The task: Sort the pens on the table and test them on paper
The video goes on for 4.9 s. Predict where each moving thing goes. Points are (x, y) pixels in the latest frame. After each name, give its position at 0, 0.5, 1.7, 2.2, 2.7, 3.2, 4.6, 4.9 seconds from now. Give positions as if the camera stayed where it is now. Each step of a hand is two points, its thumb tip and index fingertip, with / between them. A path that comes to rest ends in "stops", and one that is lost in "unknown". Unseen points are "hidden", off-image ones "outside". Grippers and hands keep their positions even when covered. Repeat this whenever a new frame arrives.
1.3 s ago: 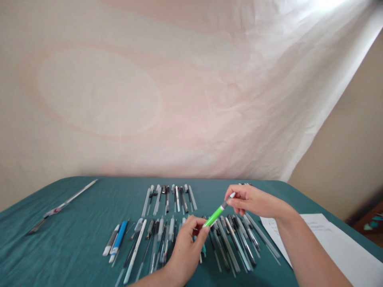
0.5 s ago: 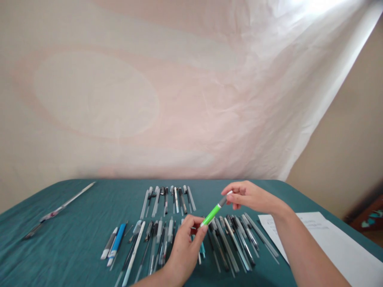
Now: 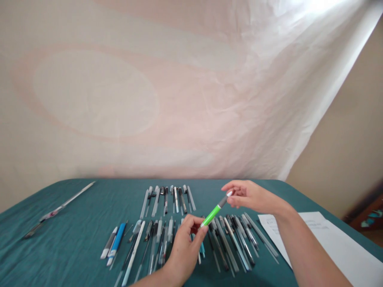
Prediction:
green pen with gray grip: (215, 211) (216, 213) (209, 206) (211, 213) (220, 208) (302, 205) (327, 225) (328, 226)
left hand: (205, 227)/(208, 227) (206, 228)/(208, 230) (208, 237)/(210, 218) (214, 244)/(222, 237) (220, 260)/(221, 225) outside/(248, 277) (232, 277)/(246, 269) (233, 276)/(246, 268)
right hand: (229, 200)/(225, 197) (230, 203)/(222, 197) (216, 198)/(210, 198) (212, 201)/(205, 201) (224, 196)/(216, 194) (288, 210)/(284, 211) (305, 223)/(308, 231) (306, 221)/(302, 221)

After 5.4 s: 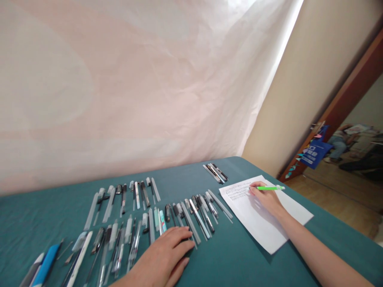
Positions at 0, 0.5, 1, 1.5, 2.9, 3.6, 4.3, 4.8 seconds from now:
green pen with gray grip: (266, 188) (265, 187) (263, 187) (264, 188) (244, 203) (171, 230) (163, 218) (210, 167)
left hand: (186, 260)/(200, 247) (187, 259)/(200, 246) (187, 259)/(199, 247) (187, 259)/(200, 246) (189, 270)/(202, 250) (185, 268)/(191, 257) (178, 252)/(186, 235) (179, 254)/(187, 240)
right hand: (252, 189)/(251, 189) (253, 190)/(253, 193) (253, 191)/(252, 194) (253, 191)/(252, 194) (236, 197)/(229, 192) (179, 213)/(175, 212) (176, 213)/(173, 204) (212, 172)/(211, 173)

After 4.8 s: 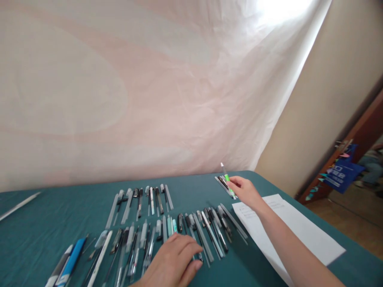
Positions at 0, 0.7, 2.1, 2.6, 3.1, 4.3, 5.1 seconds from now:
green pen with gray grip: (228, 180) (234, 183) (236, 186) stops
translucent gray pen: (234, 221) (234, 221) (234, 219) (234, 213) (218, 241) (190, 211) (192, 209)
thin pen refill: hidden hidden hidden (224, 200) (204, 230) (231, 238) hidden
left hand: (197, 266)/(204, 253) (197, 263)/(204, 258) (199, 263)/(208, 259) (217, 241)/(218, 237) (216, 227)/(217, 229) (185, 207)/(186, 209) (185, 211)/(186, 208)
right hand: (228, 184)/(226, 186) (235, 184)/(236, 186) (236, 223)/(232, 214) (230, 214)/(230, 217) (210, 241)/(215, 252) (219, 231)/(218, 238) (227, 211)/(225, 214)

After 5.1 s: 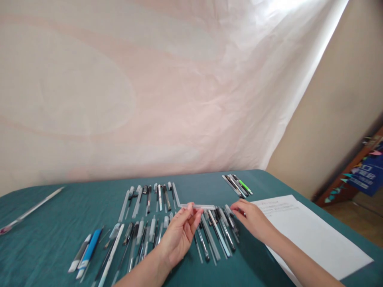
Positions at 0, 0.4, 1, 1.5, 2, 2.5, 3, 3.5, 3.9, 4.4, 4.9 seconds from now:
translucent gray pen: (198, 206) (199, 207) (200, 210) (202, 211) (202, 212) (202, 212) (202, 212) stops
small black pen end cap: hidden (231, 213) (233, 212) (225, 215) (224, 218) (223, 216) (223, 216) (222, 217) (223, 218) hidden hidden
left hand: (191, 208)/(192, 205) (192, 209)/(192, 206) (194, 211)/(194, 208) (196, 213)/(195, 208) (197, 213)/(196, 209) (197, 213)/(195, 209) (198, 213)/(197, 210) (198, 213)/(196, 211) (198, 212)/(196, 211) (199, 213)/(198, 213) (200, 213)/(199, 214)
right hand: (234, 210)/(231, 213) (235, 214)/(231, 217) (237, 216)/(232, 216) (229, 220)/(223, 219) (228, 221)/(224, 221) (226, 220)/(223, 220) (226, 216)/(223, 220) (226, 220)/(222, 220) (226, 222)/(221, 217) (225, 220)/(226, 231) (224, 220)/(224, 234)

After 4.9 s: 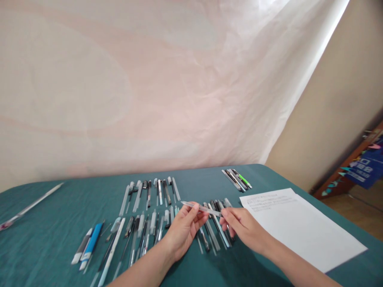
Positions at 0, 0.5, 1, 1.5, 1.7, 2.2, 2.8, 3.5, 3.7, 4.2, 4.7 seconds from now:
translucent gray pen: (202, 208) (204, 208) (204, 209) (203, 208) (203, 209) (202, 210) (205, 208) (273, 188) (287, 198) (298, 204) (299, 203)
left hand: (199, 206)/(198, 207) (200, 206)/(199, 206) (200, 206)/(199, 206) (199, 206)/(198, 206) (199, 206)/(198, 207) (198, 206)/(197, 208) (200, 205)/(201, 206) (233, 264)/(243, 251) (232, 261)/(242, 242) stops
right hand: (224, 212)/(223, 226) (223, 214)/(224, 223) (224, 212)/(225, 225) (223, 212)/(225, 229) (221, 218)/(224, 223) (221, 217)/(224, 227) (223, 220)/(215, 210) (264, 184)/(265, 184) (275, 192)/(272, 192) (283, 201)/(287, 208) (282, 201)/(285, 208)

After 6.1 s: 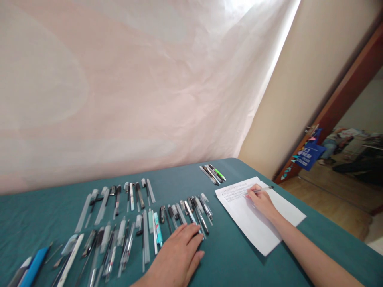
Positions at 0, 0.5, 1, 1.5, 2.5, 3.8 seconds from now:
translucent gray pen: (260, 191) (261, 190) (261, 190) (262, 190) (212, 201) (188, 236)
left hand: (202, 254)/(210, 239) (201, 254)/(210, 238) (202, 255)/(210, 239) (202, 254)/(210, 237) (202, 257)/(207, 239) (157, 201)/(157, 200)
right hand: (249, 191)/(251, 196) (249, 191)/(251, 196) (250, 191)/(251, 195) (250, 191)/(251, 195) (208, 201)/(201, 195) (177, 232)/(165, 224)

